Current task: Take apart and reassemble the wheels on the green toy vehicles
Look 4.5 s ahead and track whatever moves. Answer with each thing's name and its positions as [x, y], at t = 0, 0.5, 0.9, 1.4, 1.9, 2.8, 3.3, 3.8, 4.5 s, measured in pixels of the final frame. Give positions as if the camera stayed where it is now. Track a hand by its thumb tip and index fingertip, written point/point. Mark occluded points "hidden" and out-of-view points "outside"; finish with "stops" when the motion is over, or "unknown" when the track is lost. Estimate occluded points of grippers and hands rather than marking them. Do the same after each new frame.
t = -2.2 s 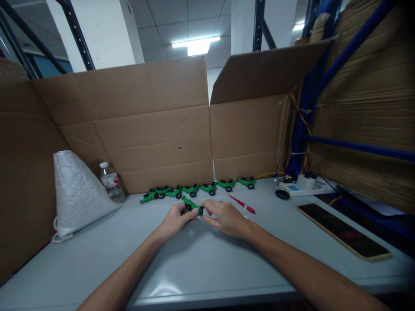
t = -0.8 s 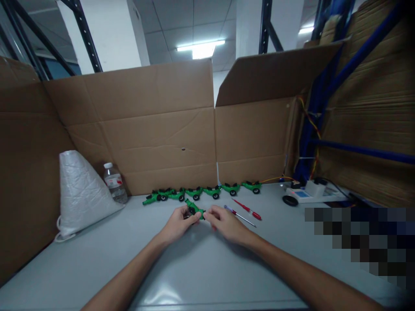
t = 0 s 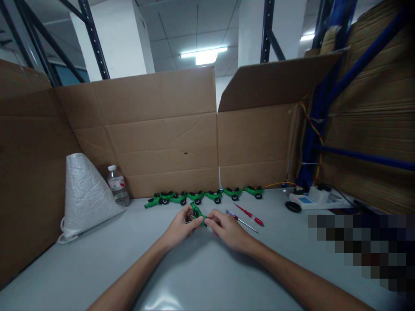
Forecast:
green toy vehicle: [197, 213] [198, 216] [198, 217] [202, 212] [203, 214] [199, 224] [193, 220] [190, 217] [197, 219]
black toy wheel: [206, 221] [206, 221] [206, 218] [211, 212] [212, 211] [208, 223] [202, 216] [198, 212] [204, 214]
left hand: [204, 217]/[197, 217] [200, 214]/[195, 205] [199, 214]/[195, 203] [201, 226]/[196, 201] [196, 228]/[196, 205] [196, 222]/[199, 211] [196, 212]/[193, 208] [193, 209]/[192, 204] [202, 210]/[201, 206]
right hand: [206, 220]/[210, 226] [206, 228]/[206, 210] [207, 224]/[205, 214] [212, 217]/[207, 210] [213, 214]/[208, 211] [204, 230]/[204, 221] [211, 224]/[208, 211] [218, 220]/[216, 219] [207, 214]/[209, 216]

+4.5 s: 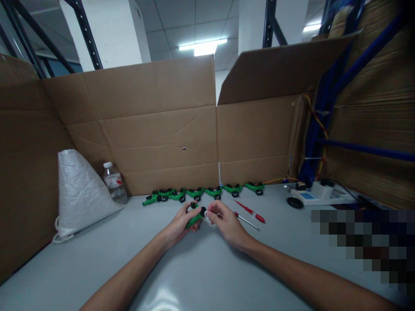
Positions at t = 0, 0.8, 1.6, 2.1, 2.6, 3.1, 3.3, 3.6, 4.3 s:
black toy wheel: [203, 212] [204, 214] [204, 215] [202, 222] stops
left hand: [201, 208]/[199, 204] [203, 209]/[202, 204] [202, 211]/[203, 202] [201, 217]/[204, 206] stops
right hand: [206, 212]/[208, 214] [208, 212]/[208, 216] [206, 213]/[209, 215] [201, 222]/[205, 224] [204, 224]/[206, 224] [202, 224]/[205, 225] [202, 224]/[205, 226] [201, 226]/[206, 227] [205, 222]/[207, 226]

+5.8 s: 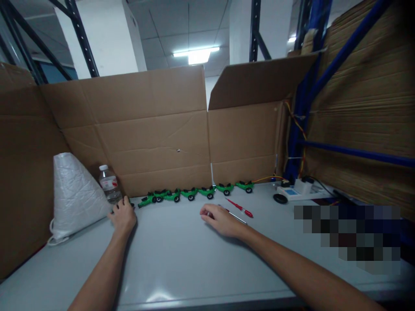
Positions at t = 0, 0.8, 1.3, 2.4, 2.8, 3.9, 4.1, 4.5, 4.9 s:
green toy vehicle: [147, 200] [147, 200] [151, 200] [164, 195] [172, 199] [195, 217] [197, 214] [194, 212] [187, 203]
left hand: [130, 205]/[127, 197] [146, 199]/[147, 191] [155, 202]/[147, 198] [171, 201]/[163, 186] [179, 206]/[173, 189] [204, 232]/[200, 207] [200, 222]/[196, 207] [196, 215]/[194, 211] [191, 205]/[187, 206]
right hand: [203, 217]/[202, 218] [203, 220]/[202, 219] [203, 219]/[202, 220] [209, 207]/[206, 207] [205, 212]/[204, 212] [202, 214]/[207, 218] [204, 211]/[209, 217] [204, 210]/[209, 218] [199, 212]/[205, 218]

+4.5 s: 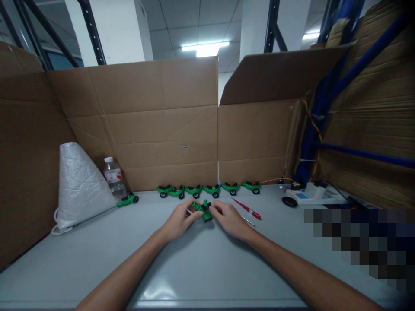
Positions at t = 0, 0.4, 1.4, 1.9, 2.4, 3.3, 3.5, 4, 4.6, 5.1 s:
green toy vehicle: [203, 210] [196, 201] [193, 212] [191, 211] [190, 211] [190, 210] [190, 211] [192, 214] stops
red screwdriver: [249, 210] [249, 210] [249, 210] [240, 203] [231, 197] [209, 211] [210, 212] [214, 219] stops
black toy wheel: hidden hidden [204, 209] [201, 210] [200, 208] [197, 210] [197, 211] [199, 216] [203, 219] [202, 217]
left hand: [203, 212]/[200, 208] [197, 202]/[193, 203] [203, 209]/[203, 216] [202, 208]/[201, 209] [200, 205]/[200, 212] [196, 202]/[198, 215] [197, 201]/[197, 215] [200, 206]/[199, 219] [205, 212]/[201, 224] [204, 209]/[200, 224]
right hand: [210, 208]/[215, 216] [205, 210]/[211, 216] [203, 216]/[205, 211] [233, 195]/[234, 198] [227, 194]/[226, 196] [207, 212]/[208, 215] [205, 214]/[208, 216] [204, 218]/[209, 222] [201, 224]/[215, 228] [201, 222]/[215, 225]

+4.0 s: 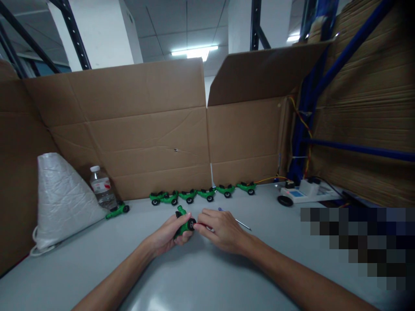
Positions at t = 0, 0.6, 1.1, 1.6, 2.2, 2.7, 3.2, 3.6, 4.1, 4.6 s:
green toy vehicle: [184, 224] [187, 224] [187, 222] [185, 219] [184, 222] [186, 217] [185, 215] [185, 214] [181, 211] [182, 215]
red screwdriver: [206, 227] [207, 227] [207, 226] [210, 224] [206, 228] [210, 225] [212, 223] [213, 222] [215, 214] hidden
black toy wheel: [191, 225] [195, 228] [194, 227] [194, 222] [193, 226] [196, 221] [193, 222] [194, 215] [191, 212] [191, 211]
left hand: [192, 214]/[192, 229] [197, 220]/[194, 234] [196, 218]/[193, 233] [195, 213]/[194, 228] [194, 217]/[193, 231] [198, 214]/[193, 224] [198, 218]/[194, 223] [197, 218]/[193, 214] [192, 211]/[189, 219] [192, 212]/[192, 221]
right hand: [196, 227]/[203, 231] [193, 234]/[209, 237] [193, 232]/[210, 234] [196, 227]/[216, 232] [195, 233]/[209, 239] [198, 226]/[210, 235] [202, 225]/[213, 231] [202, 222]/[216, 226] [213, 217]/[213, 216] [207, 215]/[209, 211]

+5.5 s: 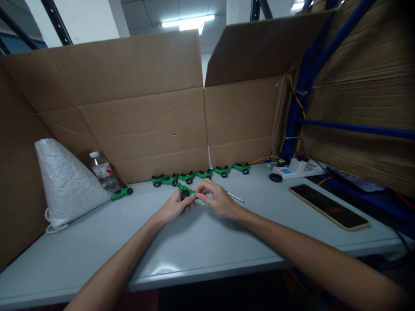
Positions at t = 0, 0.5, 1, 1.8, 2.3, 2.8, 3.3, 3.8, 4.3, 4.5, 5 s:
red screwdriver: hidden hidden hidden hidden hidden [221, 204] [221, 204] [216, 193] [203, 193] [201, 193] [205, 202]
black toy wheel: [196, 194] [196, 194] [197, 195] [207, 198] [207, 198] [207, 198] [207, 198] [207, 198] [207, 198] hidden hidden
left hand: [197, 194]/[194, 204] [196, 194]/[192, 205] [195, 194]/[192, 204] [190, 190]/[190, 194] [193, 192]/[194, 194] [187, 186]/[182, 188] [184, 183]/[181, 185] [188, 184]/[187, 185] [188, 185]/[191, 187] [189, 187]/[192, 188] [197, 193]/[191, 205]
right hand: [197, 195]/[198, 194] [197, 193]/[198, 191] [198, 194]/[199, 193] [203, 191]/[202, 188] [196, 200]/[195, 190] [213, 187]/[215, 188] [214, 189]/[218, 191] [214, 191]/[215, 191] [202, 193]/[200, 195] [204, 195]/[197, 195] [194, 205]/[198, 201]

